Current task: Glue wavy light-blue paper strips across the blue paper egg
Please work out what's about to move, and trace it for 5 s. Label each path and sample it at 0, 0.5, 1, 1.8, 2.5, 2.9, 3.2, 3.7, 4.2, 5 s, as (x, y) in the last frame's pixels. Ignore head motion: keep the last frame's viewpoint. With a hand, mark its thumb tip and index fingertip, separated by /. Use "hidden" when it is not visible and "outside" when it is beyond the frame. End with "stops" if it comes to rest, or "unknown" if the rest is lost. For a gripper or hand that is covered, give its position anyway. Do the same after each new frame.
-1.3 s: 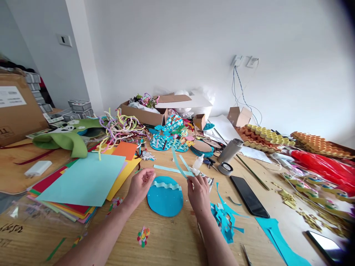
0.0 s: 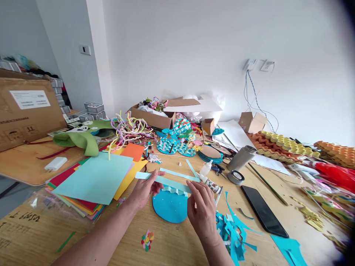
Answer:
light-blue paper strip: (168, 183) (172, 190) (174, 194) (177, 190) (188, 223) (196, 228) (200, 219) (206, 216) (204, 214) (205, 211)
left hand: (157, 170)/(164, 174) (165, 177)/(171, 179) (176, 185)/(182, 188) (164, 180)/(160, 185) (173, 197)/(170, 203) (174, 199)/(171, 205) (169, 188)/(172, 190) (157, 182)/(155, 185) (159, 187)/(157, 181) (158, 186)/(159, 186)
right hand: (193, 195)/(186, 181) (203, 189)/(187, 187) (182, 202)/(183, 209) (189, 192)/(189, 199) (208, 251)/(185, 227) (208, 251)/(184, 227) (184, 202)/(188, 211) (196, 192)/(195, 195) stops

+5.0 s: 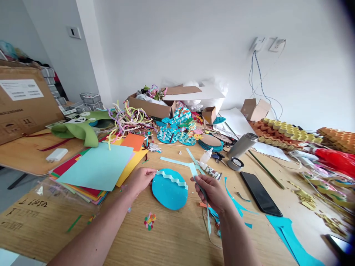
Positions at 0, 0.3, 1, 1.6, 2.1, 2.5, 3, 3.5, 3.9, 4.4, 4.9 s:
light-blue paper strip: (204, 195) (186, 196) (174, 187) (174, 187) (173, 186) (175, 180) (177, 180) (174, 185) (172, 188) stops
left hand: (159, 173)/(160, 174) (160, 169)/(158, 172) (155, 175)/(154, 178) (156, 173)/(155, 178) (157, 175)/(155, 178) (157, 165)/(155, 168) (159, 171)/(157, 168) (157, 176)/(157, 176) (156, 178)/(156, 173) stops
right hand: (194, 176)/(193, 182) (175, 182)/(179, 190) (165, 182)/(168, 187) (167, 181)/(169, 187) (168, 180)/(170, 187) (171, 181)/(174, 186) (176, 181)/(177, 183) (171, 181)/(173, 188) (170, 183)/(171, 189) stops

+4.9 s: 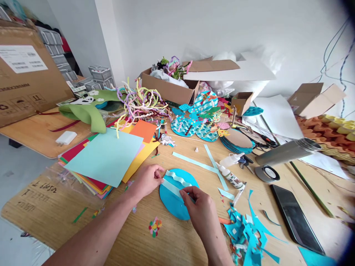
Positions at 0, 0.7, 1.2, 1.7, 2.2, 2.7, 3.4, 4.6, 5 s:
light-blue paper strip: (183, 195) (182, 196) (182, 195) (181, 195) (181, 195) (182, 193) (180, 186) (185, 190) (189, 195)
blue paper egg with wavy trim: (179, 194) (179, 194) (179, 194) (179, 194) (179, 194) (179, 195) (177, 196) (182, 203) (183, 205)
left hand: (164, 180)/(165, 173) (163, 180)/(165, 173) (161, 181)/(164, 175) (159, 180)/(167, 176) (160, 179)/(167, 176) (161, 180)/(167, 177) (161, 180)/(166, 181) (175, 188)/(183, 178) (175, 185)/(182, 177)
right hand: (182, 190)/(180, 195) (181, 190)/(180, 195) (181, 190)/(180, 196) (180, 190)/(179, 195) (180, 190)/(178, 195) (180, 186)/(178, 188) (183, 188)/(180, 184) (183, 189)/(181, 180) (196, 207)/(195, 191)

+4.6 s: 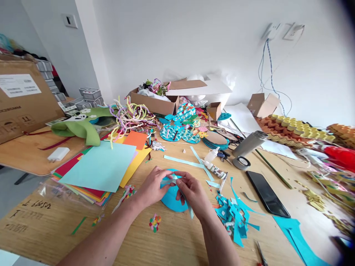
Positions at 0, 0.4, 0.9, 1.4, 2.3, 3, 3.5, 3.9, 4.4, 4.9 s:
right hand: (175, 178)/(173, 175) (187, 191)/(185, 181) (192, 195)/(196, 193) (192, 196)/(196, 196) stops

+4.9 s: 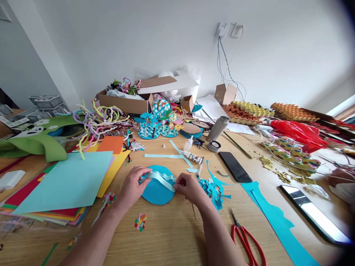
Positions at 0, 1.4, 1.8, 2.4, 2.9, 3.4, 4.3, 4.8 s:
light-blue paper strip: (161, 179) (159, 177) (158, 176) (160, 172) stops
left hand: (150, 177)/(152, 172) (134, 174)/(141, 175) (134, 184)/(145, 182) (134, 187)/(145, 182) stops
right hand: (175, 187)/(177, 187) (179, 185)/(181, 193) (179, 184)/(181, 195) (182, 182)/(175, 183) (184, 182)/(177, 184) (183, 184)/(174, 180) (183, 185)/(174, 181) (181, 182)/(174, 180)

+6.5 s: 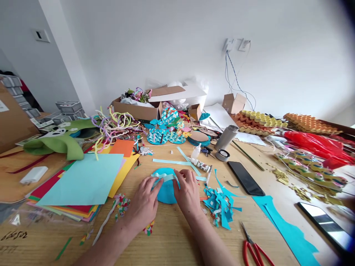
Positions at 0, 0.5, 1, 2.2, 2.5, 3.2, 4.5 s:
left hand: (153, 195)/(166, 179) (151, 196)/(166, 181) (151, 196)/(166, 181) (149, 197)/(163, 189) (148, 197)/(163, 188) (147, 195)/(159, 191) (148, 195)/(161, 188)
right hand: (176, 178)/(173, 170) (173, 181)/(174, 171) (178, 191)/(172, 177) (173, 195)/(170, 181) (172, 198)/(169, 183) stops

